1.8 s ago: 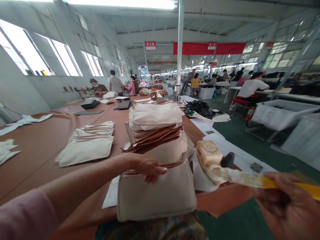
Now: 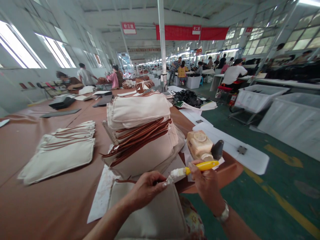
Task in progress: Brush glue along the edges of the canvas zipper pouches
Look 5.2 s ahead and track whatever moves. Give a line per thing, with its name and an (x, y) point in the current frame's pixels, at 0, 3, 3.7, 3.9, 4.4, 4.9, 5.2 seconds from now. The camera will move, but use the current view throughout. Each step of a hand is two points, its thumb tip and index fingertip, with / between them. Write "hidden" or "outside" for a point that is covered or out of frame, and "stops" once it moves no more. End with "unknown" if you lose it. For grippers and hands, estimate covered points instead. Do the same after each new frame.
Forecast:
yellow-handled glue brush: (193, 170) (228, 178) (233, 170) (236, 176) (236, 177) (227, 181) (203, 170)
cream canvas zipper pouch: (147, 212) (47, 174) stops
cream canvas zipper pouch: hidden (144, 161) (161, 193) (157, 189) (157, 196) (148, 205) (150, 207)
left hand: (167, 185)/(167, 187) (160, 143)/(160, 146) (164, 171)/(161, 163) (162, 163)/(159, 165) (159, 174)/(159, 173) (150, 180)/(148, 186) (155, 181)/(152, 184)
right hand: (192, 165)/(192, 169) (223, 173)/(221, 173) (226, 163)/(226, 165) (230, 168)/(229, 169) (226, 173)/(229, 172) (218, 177)/(222, 176) (197, 164)/(200, 165)

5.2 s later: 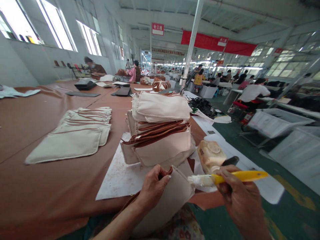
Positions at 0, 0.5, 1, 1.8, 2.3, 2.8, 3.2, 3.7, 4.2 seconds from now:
yellow-handled glue brush: (226, 178) (202, 161) (220, 162) (251, 194) (259, 194) (265, 194) (233, 183) (218, 164) (211, 166)
cream canvas zipper pouch: (161, 200) (170, 201) (170, 201) (169, 199) (266, 177) (156, 184) (157, 184) (173, 195) (181, 202)
left hand: (168, 177)/(165, 179) (179, 184)/(184, 185) (178, 186)/(180, 189) (190, 203)/(191, 198) (242, 143)/(230, 138) (142, 156)/(140, 159) (168, 156)/(163, 157) (181, 174)/(183, 173) (189, 182)/(189, 182)
right hand: (222, 170)/(222, 173) (199, 156)/(199, 162) (213, 155)/(212, 161) (237, 190)/(234, 193) unknown

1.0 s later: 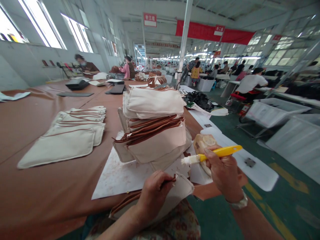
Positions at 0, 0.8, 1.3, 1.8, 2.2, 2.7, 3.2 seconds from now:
yellow-handled glue brush: (211, 155) (237, 187) (248, 185) (255, 184) (224, 176) (209, 158) (202, 159)
cream canvas zipper pouch: (160, 198) (154, 198) (239, 175) (147, 182) (151, 181) (164, 192) (170, 199)
left hand: (170, 182)/(172, 184) (178, 199)/(180, 193) (224, 136)/(212, 131) (134, 155)/(131, 158) (162, 152)/(158, 153) (174, 170)/(176, 168) (180, 178)/(181, 177)
right hand: (203, 149)/(203, 155) (224, 184)/(221, 187) unknown

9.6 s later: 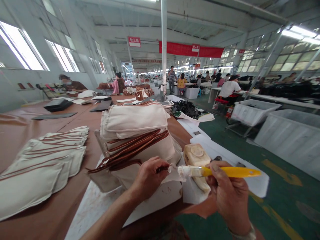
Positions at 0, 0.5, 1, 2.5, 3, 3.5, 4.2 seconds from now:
yellow-handled glue brush: (218, 172) (207, 173) (228, 180) hidden hidden hidden (159, 239)
cream canvas zipper pouch: (142, 183) (144, 183) (140, 190) (103, 229) outside outside (87, 239)
left hand: (167, 171)/(170, 170) (168, 177)/(169, 177) (171, 196)/(171, 200) (28, 222)/(32, 230) outside outside outside
right hand: (213, 166)/(209, 168) (205, 165)/(203, 168) (222, 172)/(218, 176) unknown

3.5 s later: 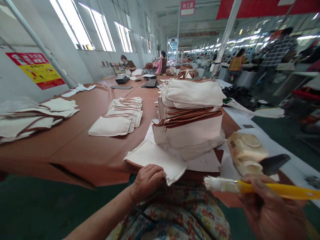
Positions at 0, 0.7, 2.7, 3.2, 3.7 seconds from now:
yellow-handled glue brush: hidden (219, 169) hidden hidden outside
cream canvas zipper pouch: (155, 161) (155, 157) (117, 128) stops
cream canvas zipper pouch: (195, 132) (195, 132) (195, 132) (188, 128) (189, 135)
left hand: (162, 178)/(165, 178) (180, 169)/(178, 165) (194, 126)/(188, 124) (213, 119)/(210, 113) (216, 131)/(213, 130)

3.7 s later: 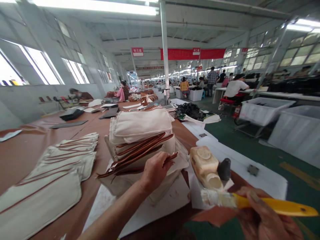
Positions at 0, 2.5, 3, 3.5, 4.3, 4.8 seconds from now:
yellow-handled glue brush: (255, 203) hidden (209, 195) (211, 193) (200, 204) (187, 194)
cream canvas zipper pouch: (147, 177) (129, 238) (136, 236) (138, 239) (140, 234) (146, 234)
left hand: (172, 163)/(169, 164) (147, 179)/(142, 193) (153, 190)/(151, 192) (149, 209)/(146, 208) (129, 219)/(123, 224) (131, 227)/(139, 226)

